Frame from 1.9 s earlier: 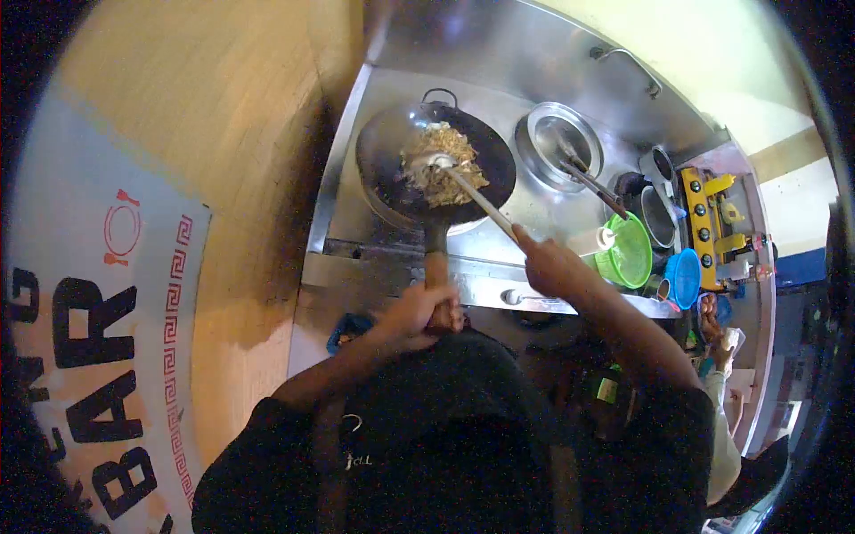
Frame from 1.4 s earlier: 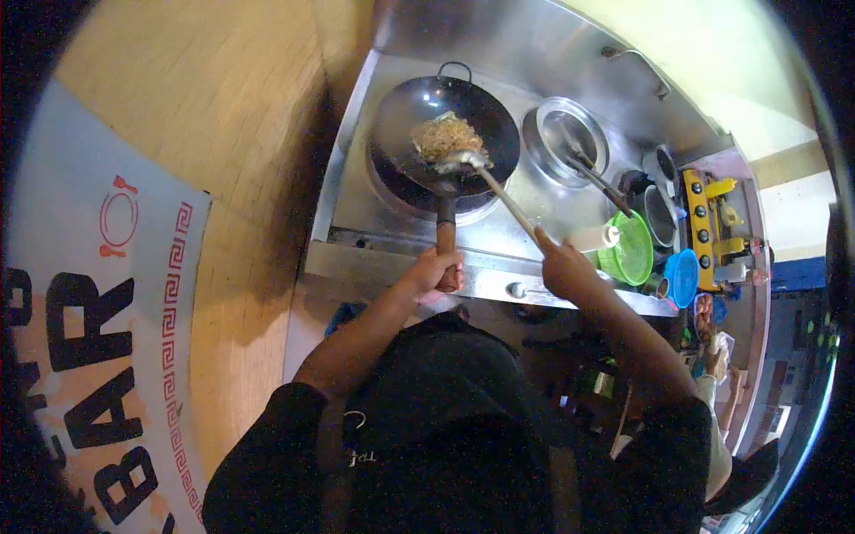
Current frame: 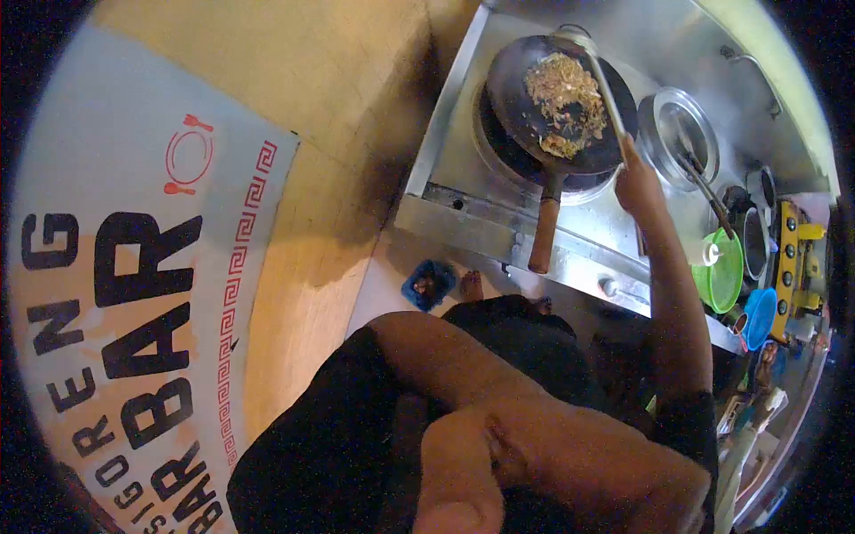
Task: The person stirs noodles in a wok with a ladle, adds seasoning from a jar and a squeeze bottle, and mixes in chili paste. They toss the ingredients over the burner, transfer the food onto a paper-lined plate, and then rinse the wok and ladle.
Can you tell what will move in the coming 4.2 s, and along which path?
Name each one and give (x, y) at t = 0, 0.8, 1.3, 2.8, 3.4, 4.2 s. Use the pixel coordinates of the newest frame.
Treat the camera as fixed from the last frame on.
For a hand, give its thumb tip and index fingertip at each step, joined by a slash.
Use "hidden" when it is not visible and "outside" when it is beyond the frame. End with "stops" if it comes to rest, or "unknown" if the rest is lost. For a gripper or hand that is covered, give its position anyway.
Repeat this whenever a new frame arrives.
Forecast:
black wok with wooden handle: (561, 107) (578, 131) (571, 111) (563, 109) stops
long steel ladle: (608, 100) (634, 180) (605, 156) (527, 168) (572, 149) (612, 159)
white squeeze bottle: (700, 252) (700, 252) (700, 252) (658, 124) (692, 231) (707, 261)
left hand: outside (592, 259)/(587, 269) (570, 225)/(561, 222) (547, 204)/(529, 192) (586, 180)/(574, 173) (570, 188)/(560, 186)
right hand: (625, 177)/(629, 137) (658, 237)/(652, 195) (617, 222)/(622, 189) (672, 136)/(674, 122) (671, 235)/(688, 225) (632, 234)/(639, 194)

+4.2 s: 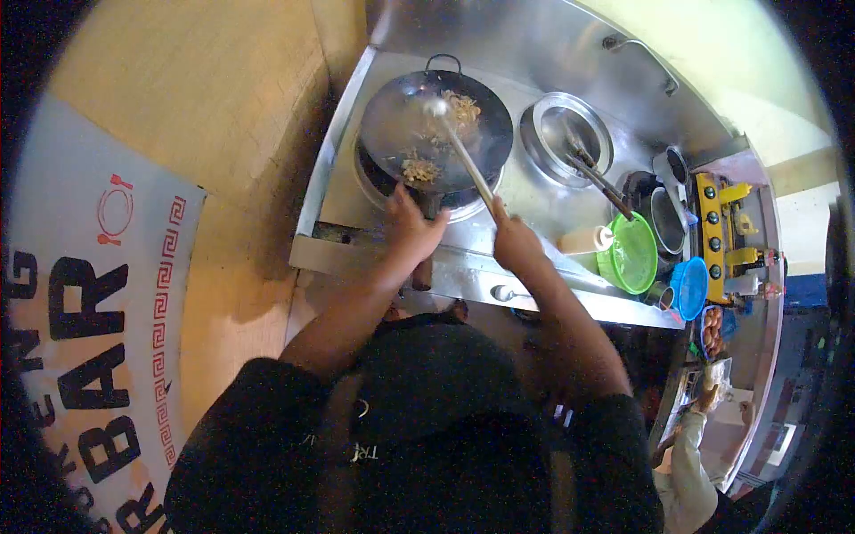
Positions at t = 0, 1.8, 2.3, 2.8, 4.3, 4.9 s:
black wok with wooden handle: (437, 133) (420, 158) (413, 164) (420, 141) (425, 124) (426, 136)
long steel ladle: (472, 170) (486, 208) (482, 245) (492, 198) (460, 198) (506, 208)
left hand: (442, 205)/(435, 206) (425, 275)/(420, 288) (404, 311)/(403, 320) (410, 258)/(409, 260) (401, 292)/(416, 302) (430, 250)/(427, 256)
right hand: (503, 235)/(504, 196) (544, 285)/(534, 240) (550, 330)/(537, 276) (545, 271)/(536, 231) (510, 269)/(503, 225) (573, 278)/(560, 236)

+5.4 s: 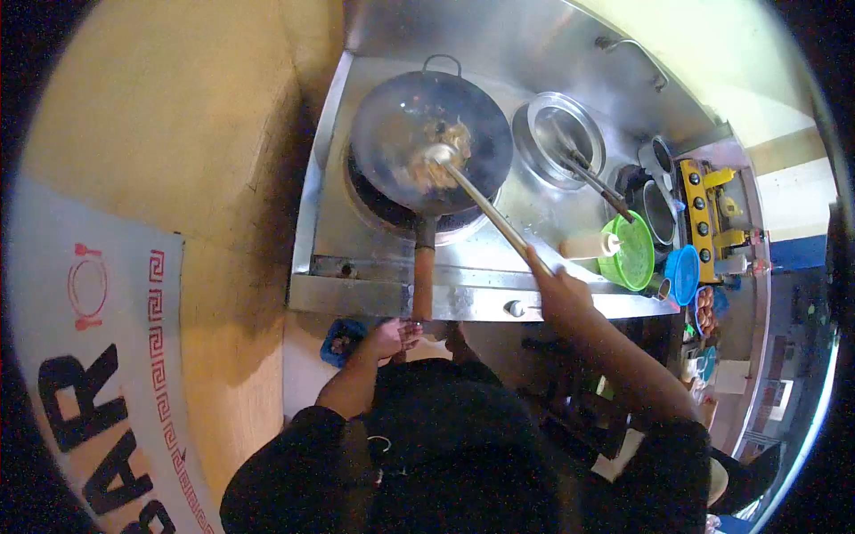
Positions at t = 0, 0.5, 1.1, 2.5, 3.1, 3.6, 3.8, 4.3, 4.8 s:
black wok with wooden handle: (432, 144) (432, 144) (441, 151) (666, 283) (689, 337) (697, 405) (700, 411) stops
long steel ladle: (492, 216) (511, 209) (546, 242) (664, 391) (676, 396) (685, 434) (673, 443) (666, 444) (665, 450)
left hand: (406, 318)/(418, 323) (435, 327)/(441, 331) (421, 302)/(414, 311) (606, 355)/(604, 347) (632, 377)/(633, 368) (657, 413)/(659, 407) (663, 419)/(665, 413) stops
right hand: (544, 279)/(529, 236) (549, 284)/(547, 242) (555, 317)/(556, 283) (644, 455)/(658, 435) (636, 432)/(656, 425) (654, 454)/(666, 453) (647, 463)/(657, 461) (639, 470)/(650, 464) (641, 469)/(650, 465)

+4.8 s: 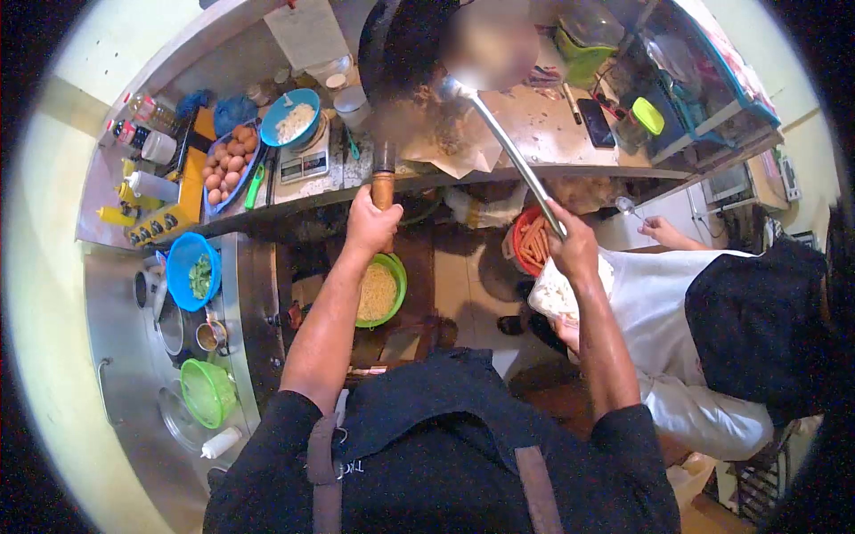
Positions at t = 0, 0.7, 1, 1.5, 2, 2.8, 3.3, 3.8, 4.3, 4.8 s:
black wok with wooden handle: (405, 60) (398, 66) (388, 60) (380, 63) (389, 64) (376, 81) (106, 344) (178, 530) outside outside
long steel ladle: (508, 147) (517, 158) (495, 163) (505, 148) (477, 117) (493, 155) (374, 299) (224, 481) outside outside
left hand: (400, 202)/(388, 193) (388, 204)/(376, 190) (385, 207)/(373, 191) (377, 199)/(365, 187) (383, 208)/(370, 196) (372, 205)/(361, 188) (196, 435)/(195, 408) outside outside outside
right hand: (549, 225)/(545, 194) (556, 237)/(555, 205) (538, 246)/(533, 212) (559, 238)/(552, 202) (507, 178)/(504, 138) (533, 232)/(531, 192) (435, 386)/(430, 351) (282, 530)/(281, 505) outside outside

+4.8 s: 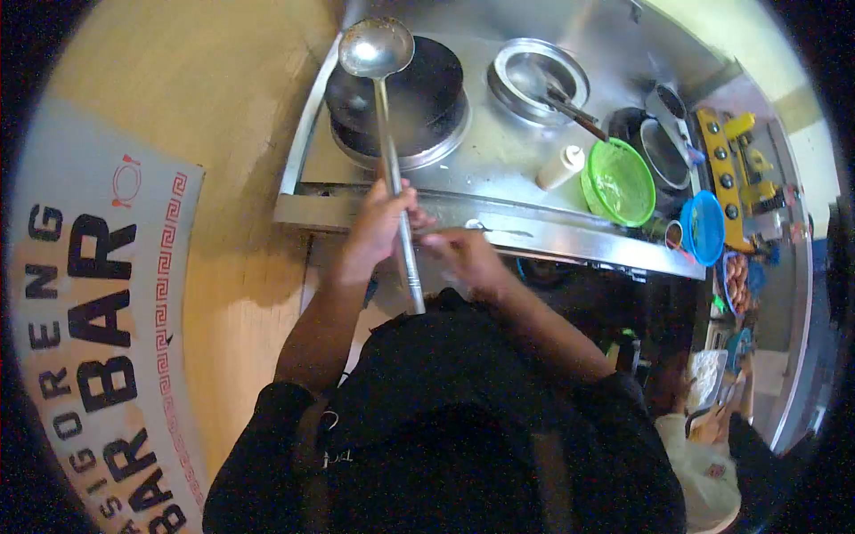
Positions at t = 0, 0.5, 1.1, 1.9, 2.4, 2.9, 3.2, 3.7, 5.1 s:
long steel ladle: (391, 160) (358, 194) (387, 223) (392, 231) (398, 242) (392, 244) (392, 253) (400, 251) (305, 213)
small metal spoon: (494, 231) (493, 205) (471, 137) (476, 155) (476, 146) (459, 185) (478, 174) (484, 168) hidden
left hand: (408, 182)/(407, 184) (366, 241)/(362, 247) (371, 284)/(369, 286) (371, 293)/(369, 294) (372, 306)/(369, 301) (373, 307)/(370, 304) (372, 313)/(371, 310) (380, 318)/(383, 308) (323, 233)/(314, 236)
right hand: (435, 239)/(437, 223) (503, 209)/(507, 208) (486, 124)/(498, 119) (486, 145)/(500, 143) (491, 141)/(506, 137) (472, 183)/(486, 182) (496, 173)/(509, 177) (502, 165)/(516, 163) (533, 252)/(527, 242)

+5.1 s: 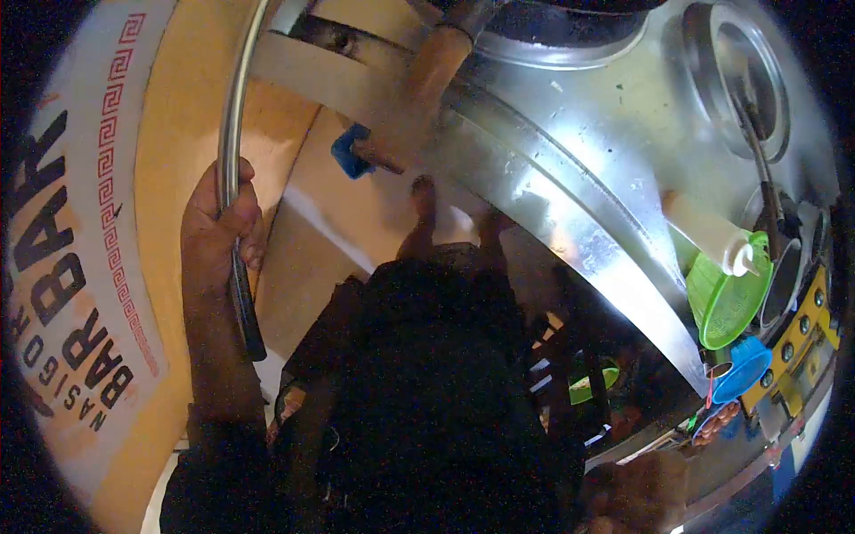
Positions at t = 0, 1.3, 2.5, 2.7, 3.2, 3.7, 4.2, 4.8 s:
black wok with wooden handle: (548, 13) (548, 13) (548, 13) (548, 13) (548, 13) outside hidden hidden
long steel ladle: (231, 127) (806, 323) (807, 302) (809, 305) (813, 314) (818, 309) hidden hidden
right hand: (570, 515)/(577, 514) (708, 418)/(718, 382) (793, 311)/(789, 311) (795, 314)/(789, 316) (801, 319)/(797, 321) (808, 321)/(804, 328) unknown

